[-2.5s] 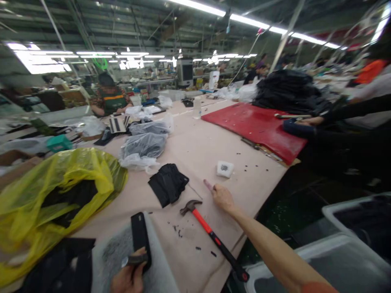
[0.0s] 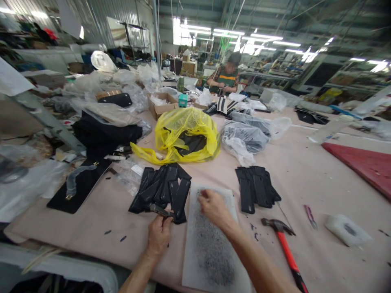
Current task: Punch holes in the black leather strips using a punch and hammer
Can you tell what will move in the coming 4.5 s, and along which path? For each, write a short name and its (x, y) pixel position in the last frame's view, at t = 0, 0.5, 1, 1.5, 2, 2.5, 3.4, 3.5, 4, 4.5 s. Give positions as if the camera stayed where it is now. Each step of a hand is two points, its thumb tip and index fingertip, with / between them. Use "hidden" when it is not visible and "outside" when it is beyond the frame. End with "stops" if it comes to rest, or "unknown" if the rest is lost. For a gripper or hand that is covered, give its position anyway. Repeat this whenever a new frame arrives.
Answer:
claw hammer with red and black handle: (289, 256) (289, 256) (289, 256) (289, 256) (289, 256) (289, 256) (289, 256) (298, 271) (328, 254) outside
metal hole punch: (161, 211) (158, 211) (157, 212) (157, 208) (222, 201) (222, 202) (229, 208) (228, 210) (231, 208) (233, 206)
black leather strip: (181, 198) (178, 192) (176, 206) (225, 238) (226, 238) (224, 235) (225, 241) stops
left hand: (169, 216)/(172, 213) (167, 216)/(169, 213) (167, 216)/(167, 213) (171, 214)/(168, 210) (228, 209)/(230, 209) (230, 210)/(230, 208) (230, 212)/(232, 210) stops
right hand: (204, 196)/(202, 194) (176, 205)/(179, 195) (178, 199)/(179, 192) (236, 240)/(233, 223) (234, 242)/(235, 224) (229, 239)/(233, 222) (276, 250)/(279, 237) (291, 260)/(294, 255) (331, 244)/(320, 257) (388, 255)/(362, 261)

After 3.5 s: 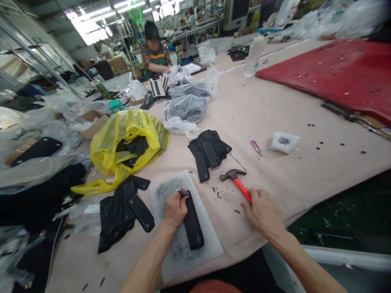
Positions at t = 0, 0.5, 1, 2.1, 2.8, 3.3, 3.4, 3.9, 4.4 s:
claw hammer with red and black handle: (254, 203) (241, 191) (250, 177) (251, 201) stops
metal hole punch: (183, 194) (184, 191) (184, 189) (183, 194) (166, 195) (168, 205) (168, 204) (170, 205) (178, 205)
black leather strip: (192, 221) (192, 221) (192, 221) (192, 221) (184, 201) (182, 194) stops
left hand: (184, 196)/(187, 193) (183, 197)/(186, 195) (183, 197)/(186, 194) (184, 196)/(186, 195) (177, 201)/(179, 197) (178, 208)/(182, 204) (178, 208)/(182, 204) (180, 208)/(183, 204) (182, 209)/(186, 204)
right hand: (244, 200)/(247, 194) (231, 187)/(232, 200) (215, 196)/(219, 203) (204, 233)/(199, 206) (186, 227)/(186, 199) (190, 218)/(185, 194) stops

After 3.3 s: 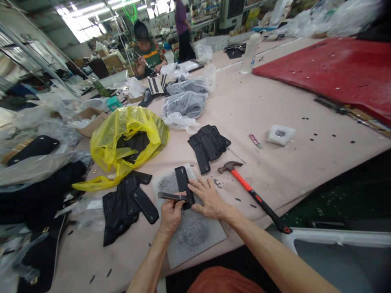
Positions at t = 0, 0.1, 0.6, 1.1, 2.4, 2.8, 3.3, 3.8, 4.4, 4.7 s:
metal hole punch: (172, 196) (171, 196) (173, 196) (181, 196) (187, 196) (188, 196) (186, 195) (172, 195) (157, 206) (159, 208)
black leather strip: (185, 186) (184, 186) (184, 186) (185, 185) (181, 186) (181, 186) (181, 186) (184, 187) (187, 183) (198, 165)
left hand: (182, 199)/(185, 195) (182, 199)/(185, 195) (183, 199)/(186, 195) (186, 199)/(189, 195) (186, 202)/(189, 202) (186, 202)/(189, 201) (186, 202)/(188, 204) (179, 199)/(183, 194) (167, 207)/(170, 203) (166, 210)/(170, 205)

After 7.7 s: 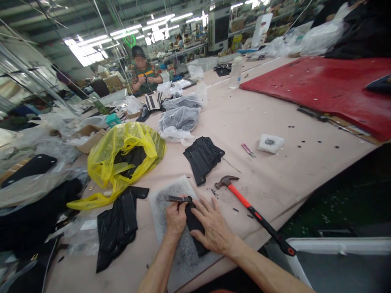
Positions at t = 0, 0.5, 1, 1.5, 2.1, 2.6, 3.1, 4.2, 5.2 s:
claw hammer with red and black handle: (249, 208) (249, 208) (249, 208) (251, 214) (216, 192) (229, 162) (242, 196) (244, 201) (244, 201)
metal hole punch: (178, 199) (174, 199) (181, 198) (185, 199) (185, 194) (186, 195) (186, 196) (165, 205) (168, 208)
black leather strip: (196, 228) (195, 228) (197, 229) (197, 229) (197, 229) (197, 229) (197, 229) (182, 203) (180, 198)
left hand: (184, 201)/(187, 197) (183, 200)/(185, 197) (186, 201)/(188, 197) (186, 202)/(189, 199) (186, 203)/(189, 201) (186, 203)/(189, 202) (186, 202)/(189, 202) (176, 210)/(179, 206) (179, 210)/(182, 206)
right hand: (194, 235)/(190, 210) (194, 233)/(191, 210) (193, 234)/(191, 210) (247, 211)/(249, 214) (213, 192)/(225, 199) (218, 180)/(226, 191) (234, 191)/(239, 204) (185, 229)/(181, 202) (188, 220)/(182, 196)

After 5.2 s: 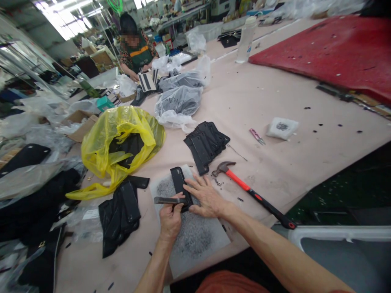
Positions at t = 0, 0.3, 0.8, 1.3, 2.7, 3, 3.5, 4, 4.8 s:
claw hammer with red and black handle: (249, 190) (249, 190) (249, 190) (250, 198) (245, 188) (248, 192) stops
metal hole punch: (169, 200) (172, 202) (175, 200) (180, 197) (185, 197) (184, 198) (163, 197) (156, 211) (157, 221)
black leather strip: (181, 188) (181, 188) (181, 187) (181, 187) (181, 187) (181, 187) (180, 187) (182, 190) (194, 173)
left hand: (180, 202)/(183, 197) (181, 203)/(184, 198) (182, 203)/(186, 198) (183, 204)/(186, 198) (183, 205)/(186, 204) (183, 205)/(186, 203) (174, 200)/(177, 195) (167, 212)/(169, 206) (162, 224)/(167, 216)
right hand: (190, 211)/(184, 187) (190, 210)/(184, 187) (190, 211)/(183, 187) (247, 199)/(250, 201) (229, 204)/(243, 209) (240, 192)/(242, 195) (190, 209)/(181, 195) (192, 206)/(187, 189) (192, 175)/(190, 167)

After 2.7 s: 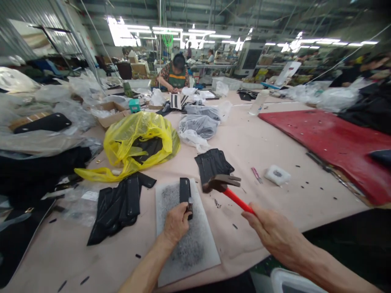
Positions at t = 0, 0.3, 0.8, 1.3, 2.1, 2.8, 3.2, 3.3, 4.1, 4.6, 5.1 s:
claw hammer with red and black handle: (249, 210) (244, 221) stops
metal hole punch: (190, 206) (189, 207) (172, 199) (163, 209) (161, 219) (168, 219) (160, 217) (159, 217) (159, 214) (179, 193) (185, 197)
black leather strip: (185, 196) (185, 196) (185, 196) (186, 199) (199, 188) (208, 179) stops
black leather strip: (145, 180) (145, 180) (145, 180) (145, 180) (145, 180) (146, 180) (177, 171) (181, 183) (194, 227) (195, 225) (198, 228)
left hand: (187, 213)/(190, 212) (187, 213)/(190, 211) (181, 205)/(183, 202) (173, 213)/(174, 209) (166, 223)/(171, 217) (169, 226)/(173, 217) (165, 221)/(170, 216) (165, 221)/(170, 216) (169, 217)/(171, 213) (187, 198)/(189, 196) (192, 200)/(193, 198)
right hand: (239, 216)/(248, 224) (239, 216)/(240, 222) (192, 219)/(186, 203) (194, 216)/(193, 199) (200, 189)/(199, 181) (150, 184)/(152, 179) (185, 165)/(184, 162) (191, 170)/(189, 166) (188, 238)/(186, 204) (190, 231)/(193, 207) (199, 246)/(199, 212)

